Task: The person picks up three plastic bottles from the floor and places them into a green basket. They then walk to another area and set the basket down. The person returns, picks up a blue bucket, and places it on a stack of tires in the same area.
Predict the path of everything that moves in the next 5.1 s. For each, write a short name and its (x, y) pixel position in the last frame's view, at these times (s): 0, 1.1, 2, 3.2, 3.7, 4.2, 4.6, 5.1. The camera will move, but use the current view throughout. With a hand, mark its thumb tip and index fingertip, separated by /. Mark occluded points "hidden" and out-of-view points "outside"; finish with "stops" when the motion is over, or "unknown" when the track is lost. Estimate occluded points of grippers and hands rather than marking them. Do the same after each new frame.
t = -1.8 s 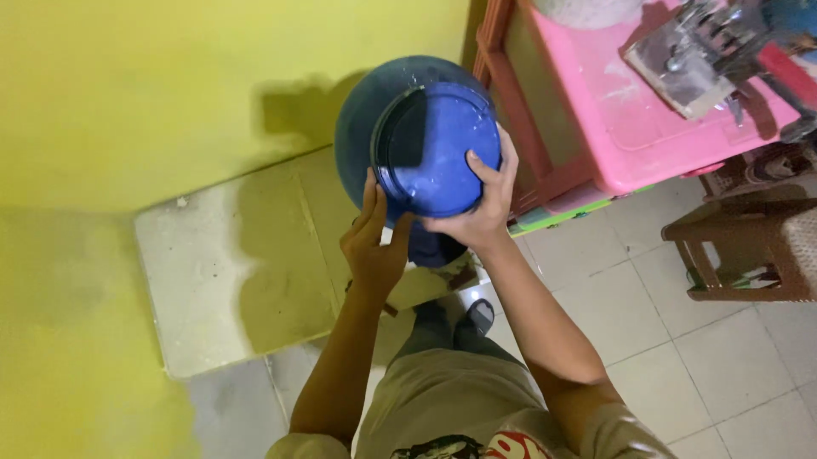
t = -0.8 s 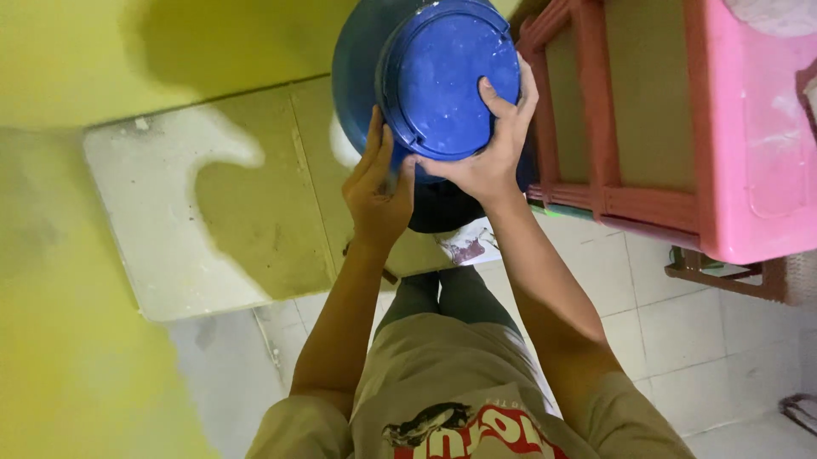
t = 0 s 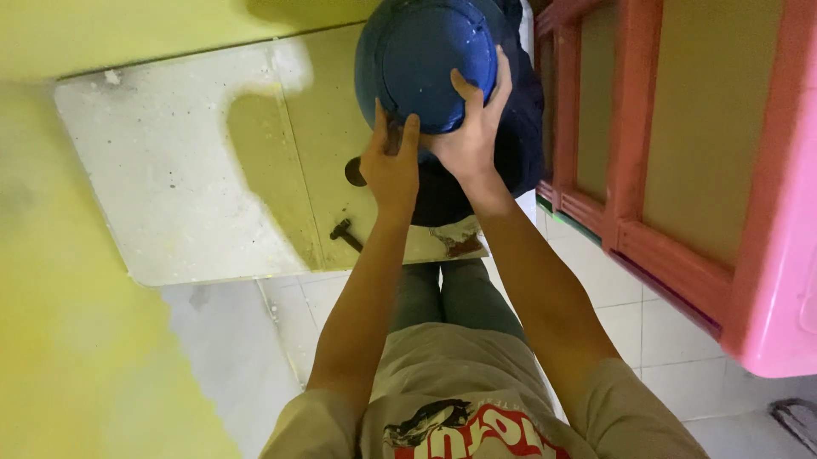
blue plastic water jug with lid and red tap: (431, 70) (408, 100) (403, 120) (403, 114) (410, 106) (410, 88) (399, 100) (450, 214)
left hand: (413, 122)/(380, 103) (399, 154)/(351, 138) (439, 172)/(427, 157) (436, 164)/(432, 153) (390, 157)/(364, 138) (378, 133)/(366, 126) (377, 189)/(348, 163) (410, 273)/(381, 234)
right hand: (403, 124)/(453, 75) (456, 166)/(471, 149) (468, 169)/(473, 163) (483, 221)/(495, 207) (433, 121)/(465, 94) (422, 124)/(443, 104) (432, 180)/(457, 149) (470, 276)/(499, 253)

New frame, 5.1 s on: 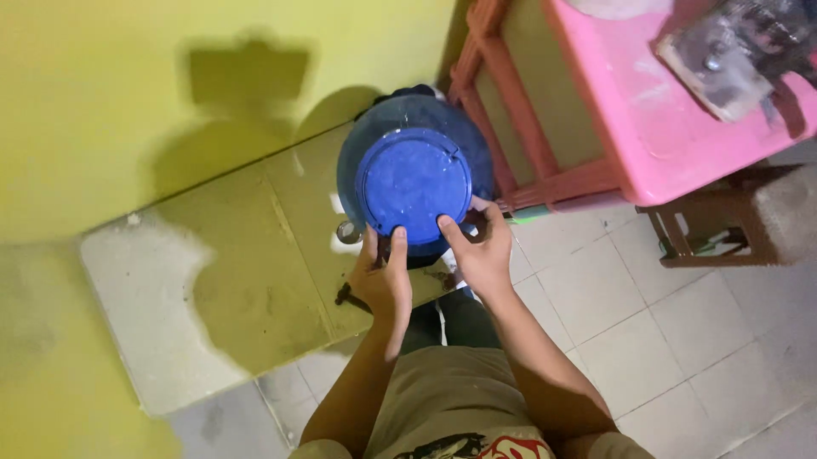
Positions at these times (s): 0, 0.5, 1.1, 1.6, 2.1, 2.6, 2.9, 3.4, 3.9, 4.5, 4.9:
blue plastic water jug with lid and red tap: (415, 179) (527, 251) (721, 379) outside outside outside outside outside outside outside outside
left hand: (400, 232)/(372, 215) (500, 289)/(482, 278) (670, 398)/(657, 380) (757, 426)/(754, 402) outside outside outside outside outside outside outside
right hand: (444, 219)/(459, 200) (560, 277)/(567, 271) (765, 415)/(768, 402) outside outside outside outside outside outside outside outside

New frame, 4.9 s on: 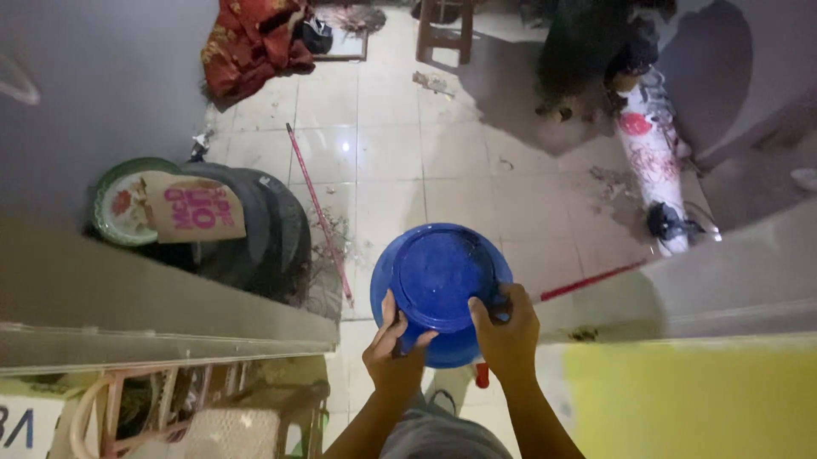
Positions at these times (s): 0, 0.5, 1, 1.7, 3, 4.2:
blue plastic water jug with lid and red tap: (442, 293) (397, 133) (370, 45) outside outside (117, 69)
left hand: (432, 331)/(407, 311) (407, 218)/(388, 201) (383, 144)/(365, 129) (367, 49)/(355, 50) (236, 0)/(228, 12) (178, 114)/(173, 126)
right hand: (472, 301)/(495, 289) (445, 185)/(465, 183) (417, 111)/(432, 110) (388, 11)/(405, 13) outside (165, 94)/(164, 91)

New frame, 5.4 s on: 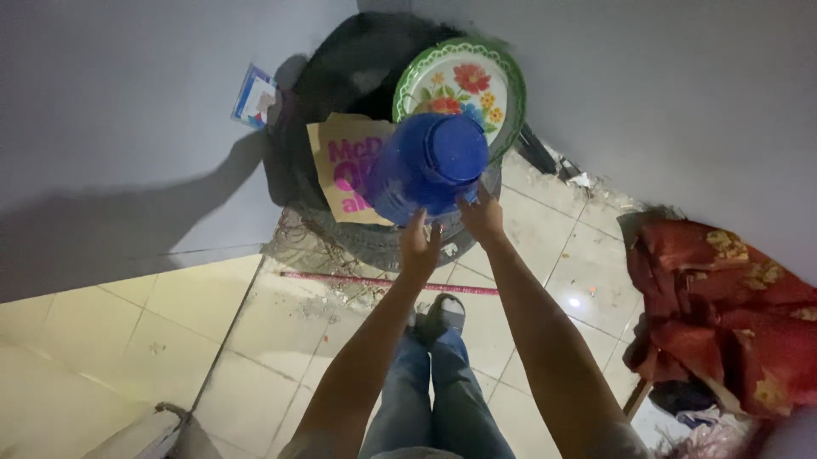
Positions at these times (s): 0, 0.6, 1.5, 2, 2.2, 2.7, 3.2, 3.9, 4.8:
blue plastic water jug with lid and red tap: (425, 168) (438, 191) (424, 155) (421, 137) (426, 129) (433, 94) stops
left hand: (439, 226)/(422, 209) (454, 270)/(441, 243) (430, 244)/(430, 222) (417, 248)/(413, 224) (418, 251)/(411, 225) (426, 294)/(413, 265) (423, 379)/(407, 343) outside/(372, 445) outside
right hand: (458, 199)/(475, 177) (467, 243)/(484, 213) (425, 222)/(429, 178) (432, 192)/(431, 164) (435, 193)/(439, 168) (444, 292)/(446, 259) (448, 366)/(443, 327) outside/(408, 421) outside

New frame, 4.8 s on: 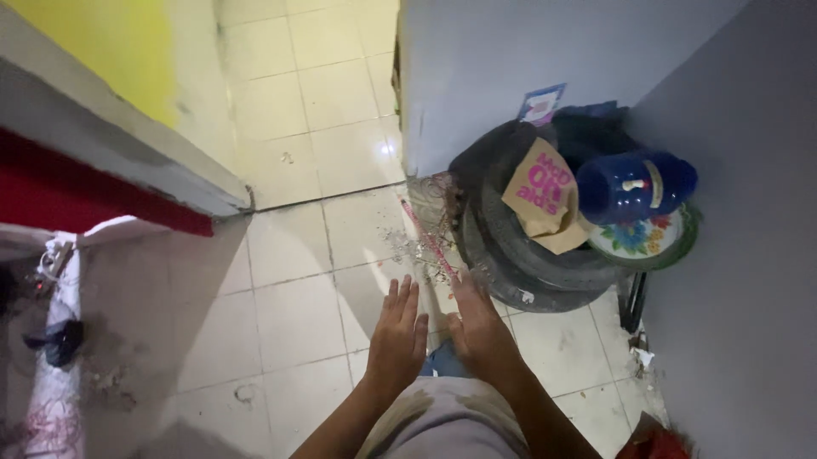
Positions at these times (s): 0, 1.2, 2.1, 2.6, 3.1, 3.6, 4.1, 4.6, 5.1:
left hand: (422, 317)/(414, 285) (364, 223)/(349, 201) (238, 173)/(229, 149) (232, 138)/(226, 116) (226, 50)/(218, 34) outside outside outside outside
right hand: (453, 315)/(456, 277) (388, 212)/(385, 168) (264, 165)/(267, 123) (258, 131)/(262, 94) (249, 54)/(250, 17) (236, 1)/outside outside outside outside

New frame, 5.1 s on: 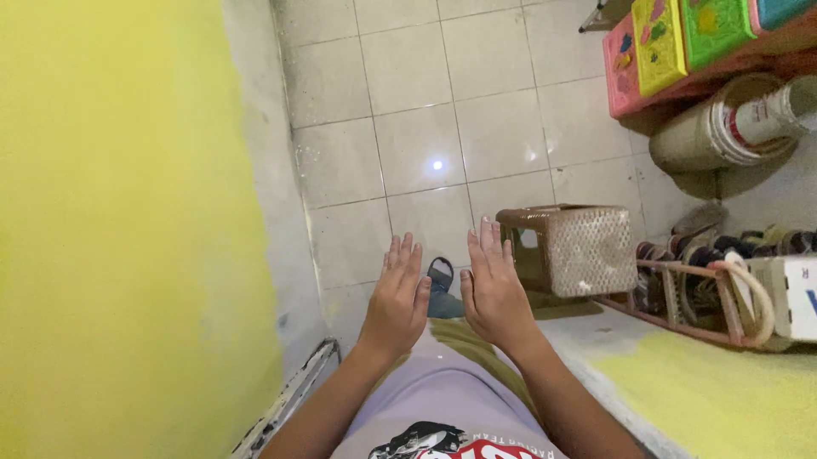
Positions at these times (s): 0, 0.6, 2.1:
left hand: (426, 279)/(418, 243) (405, 159)/(402, 122) outside
right hand: (463, 273)/(472, 231) (436, 164)/(452, 117) outside

